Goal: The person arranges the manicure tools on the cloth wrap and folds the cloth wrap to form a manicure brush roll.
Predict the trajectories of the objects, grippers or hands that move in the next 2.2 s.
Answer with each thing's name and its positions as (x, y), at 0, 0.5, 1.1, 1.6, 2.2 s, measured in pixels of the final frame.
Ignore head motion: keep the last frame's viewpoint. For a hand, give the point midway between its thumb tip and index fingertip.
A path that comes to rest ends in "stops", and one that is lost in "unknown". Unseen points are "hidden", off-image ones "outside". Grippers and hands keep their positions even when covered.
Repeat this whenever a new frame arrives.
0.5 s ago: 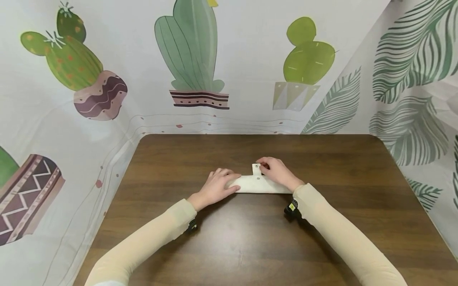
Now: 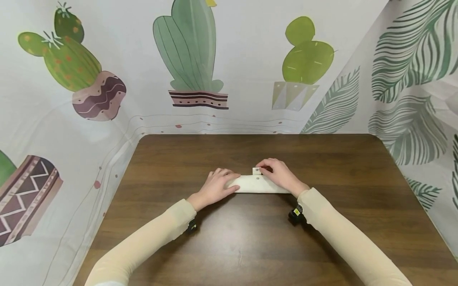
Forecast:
right hand: (259, 169) (260, 176) (261, 179) (260, 181) (261, 183)

